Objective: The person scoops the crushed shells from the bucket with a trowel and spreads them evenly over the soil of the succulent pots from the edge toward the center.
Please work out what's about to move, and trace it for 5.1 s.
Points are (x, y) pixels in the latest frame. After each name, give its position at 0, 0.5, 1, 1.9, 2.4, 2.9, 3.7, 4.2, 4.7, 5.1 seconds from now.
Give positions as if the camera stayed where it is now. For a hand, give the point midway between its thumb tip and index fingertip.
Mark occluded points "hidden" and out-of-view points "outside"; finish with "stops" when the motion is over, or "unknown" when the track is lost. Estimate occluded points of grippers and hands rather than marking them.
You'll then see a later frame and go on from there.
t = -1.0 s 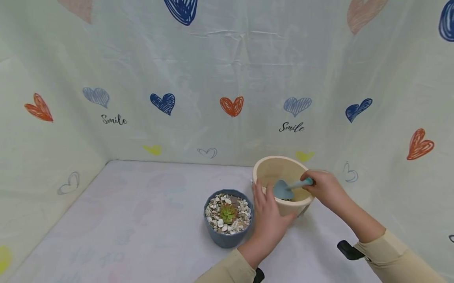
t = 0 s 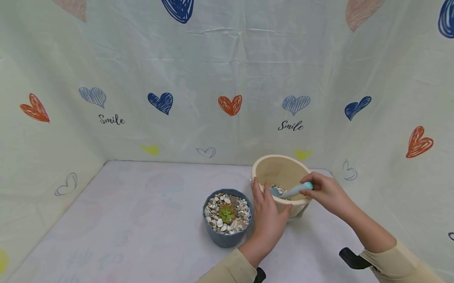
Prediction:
light blue trowel: (290, 192) (292, 190) (297, 190) (300, 186) (301, 181) (294, 180) (261, 190) (261, 195) stops
left hand: (278, 194) (277, 194) (276, 194) (273, 192) (252, 189) (212, 190) (211, 204) (216, 206) (215, 208) (214, 209)
right hand: (300, 190) (309, 185) (320, 184) (328, 182) (330, 178) (323, 175) (287, 183) (288, 190) (287, 191) (284, 192)

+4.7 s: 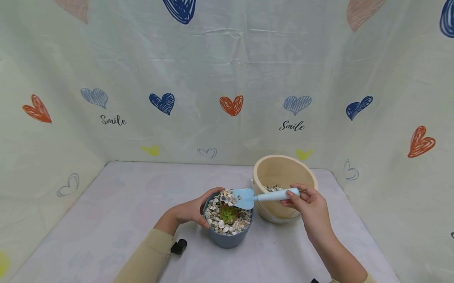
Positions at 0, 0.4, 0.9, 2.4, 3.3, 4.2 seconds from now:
light blue trowel: (261, 197) (260, 197) (256, 199) (251, 203) (243, 200) (240, 197)
left hand: (217, 208) (216, 209) (213, 213) (213, 222) (214, 218) (216, 215)
right hand: (288, 191) (286, 192) (281, 194) (272, 193) (257, 187) (252, 186)

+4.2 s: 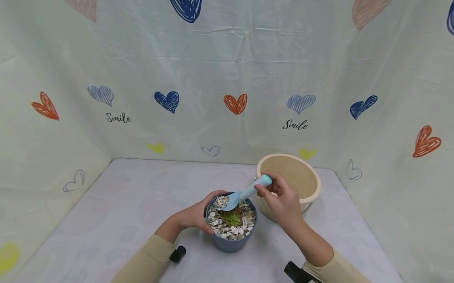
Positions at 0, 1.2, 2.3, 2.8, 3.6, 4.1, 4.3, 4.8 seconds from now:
light blue trowel: (244, 194) (250, 192) (255, 193) (267, 189) (304, 180) (300, 189) (300, 190) (304, 193)
left hand: (220, 212) (223, 215) (223, 215) (221, 213) (218, 216) (214, 217) (213, 217) (210, 215)
right hand: (256, 183) (262, 179) (262, 181) (283, 178) (322, 173) (311, 182) (309, 183) (309, 187)

